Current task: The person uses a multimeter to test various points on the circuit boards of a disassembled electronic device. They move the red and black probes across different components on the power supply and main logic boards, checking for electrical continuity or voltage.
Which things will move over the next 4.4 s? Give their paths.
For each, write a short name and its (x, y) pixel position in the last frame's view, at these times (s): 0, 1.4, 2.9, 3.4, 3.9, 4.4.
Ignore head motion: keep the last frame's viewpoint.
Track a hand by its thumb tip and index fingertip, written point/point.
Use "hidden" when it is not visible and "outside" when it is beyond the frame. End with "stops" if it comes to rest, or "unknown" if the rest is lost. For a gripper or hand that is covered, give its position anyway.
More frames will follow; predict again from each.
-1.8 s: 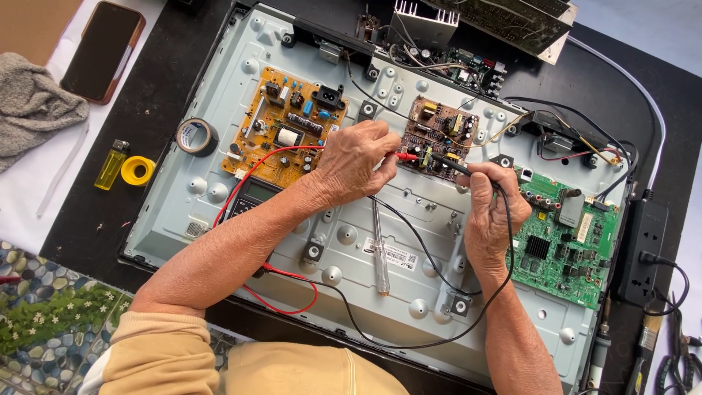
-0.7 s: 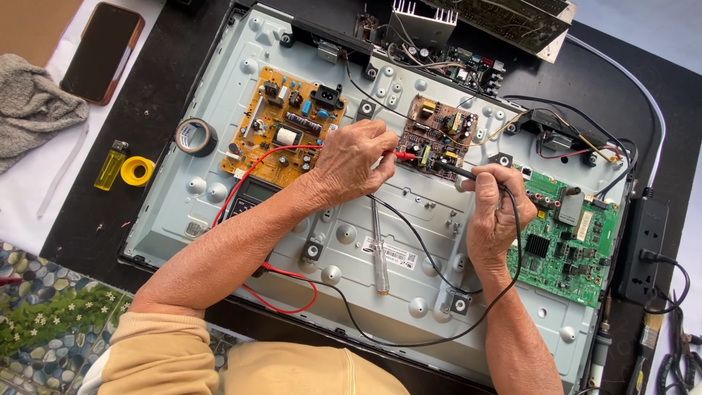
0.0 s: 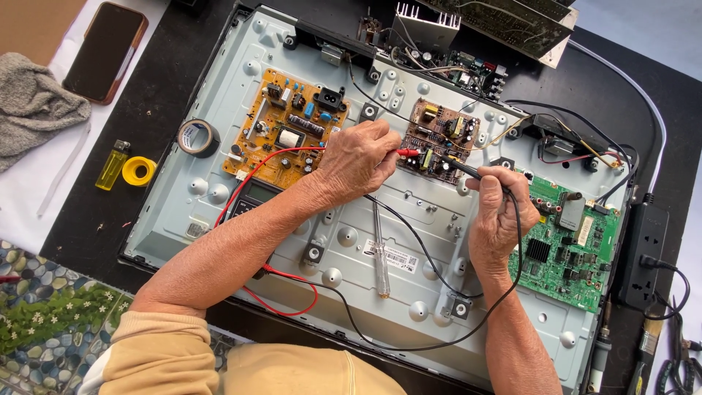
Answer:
red multimeter probe: (404, 153) (433, 148) (546, 141) hidden hidden hidden
black multimeter probe: (469, 170) (653, 241) (643, 194) (665, 204) (654, 231) (645, 220)
left hand: (395, 152)/(392, 152) (407, 145)/(417, 141) (527, 130)/(525, 132) (530, 129)/(524, 141) (532, 131)/(523, 143) (524, 140)/(530, 140)
right hand: (487, 174)/(476, 171) (658, 259)/(670, 259) (663, 205)/(657, 201) (690, 219)/(686, 214) (677, 235)/(671, 236) (664, 216)/(659, 221)

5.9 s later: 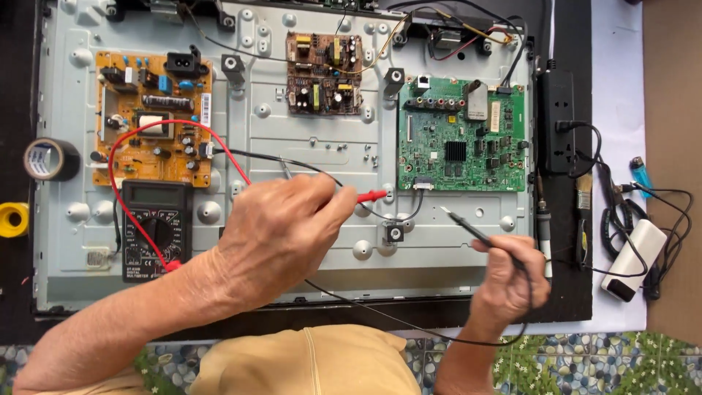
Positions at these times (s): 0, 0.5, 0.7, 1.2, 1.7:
red multimeter probe: (365, 197) (166, 196) (167, 190) (188, 172) (183, 173)
black multimeter probe: (474, 230) (446, 212) stops
left hand: (332, 195)/(331, 208) (156, 205)/(155, 194) (158, 195)/(152, 185) (167, 191)/(169, 175) (163, 192)/(167, 176)
right hand: (494, 245)/(491, 238) (479, 229)/(476, 222) (475, 230)/(477, 218) (470, 226)/(470, 216) (469, 227)/(470, 217)

